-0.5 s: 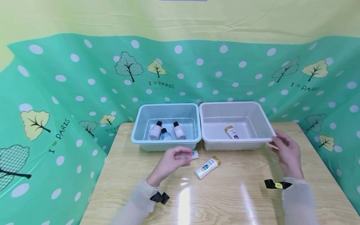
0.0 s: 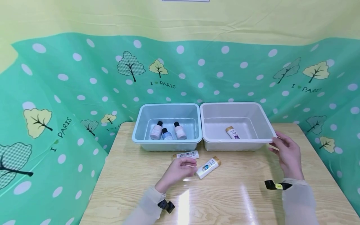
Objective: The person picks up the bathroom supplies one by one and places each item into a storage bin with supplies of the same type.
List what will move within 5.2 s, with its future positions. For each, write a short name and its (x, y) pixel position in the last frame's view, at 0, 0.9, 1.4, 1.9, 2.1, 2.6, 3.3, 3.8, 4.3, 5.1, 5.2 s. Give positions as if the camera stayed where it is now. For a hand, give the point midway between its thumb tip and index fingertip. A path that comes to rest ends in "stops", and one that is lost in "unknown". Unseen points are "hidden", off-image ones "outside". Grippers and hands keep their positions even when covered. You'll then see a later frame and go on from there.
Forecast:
white shampoo bottle with gold cap and blue label: (209, 167) (209, 167) (209, 167) (210, 167) (209, 168) (212, 170) (220, 155) (227, 127) (233, 106) (232, 122) (232, 125)
left hand: (195, 168) (200, 172) (201, 172) (202, 176) (201, 174) (202, 171) (207, 155) (214, 126) (225, 103) (229, 113) (230, 113)

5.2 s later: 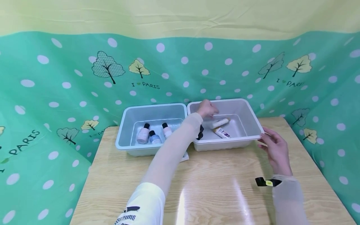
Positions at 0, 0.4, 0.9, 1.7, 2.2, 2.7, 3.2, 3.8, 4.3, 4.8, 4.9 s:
white bottle with gold cap and black text: (185, 157) (185, 157) (185, 157) (185, 157) (171, 163) (172, 162) (172, 162) (174, 163) (177, 168) (185, 168) (187, 168)
left hand: (217, 112) (221, 107) (206, 129) (166, 164) (160, 162) (162, 162) (163, 164) (165, 165) (168, 167) (174, 166) (176, 166)

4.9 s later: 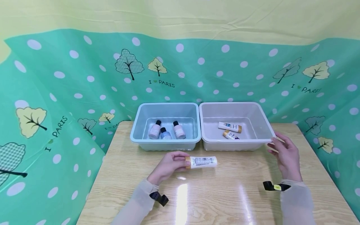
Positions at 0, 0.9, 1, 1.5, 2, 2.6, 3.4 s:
white bottle with gold cap and black text: (201, 162) (220, 128) (223, 123) (235, 101) (238, 109) (233, 127) (233, 127)
left hand: (187, 162) (204, 126) (208, 121) (224, 98) (231, 104) (228, 110) (227, 106)

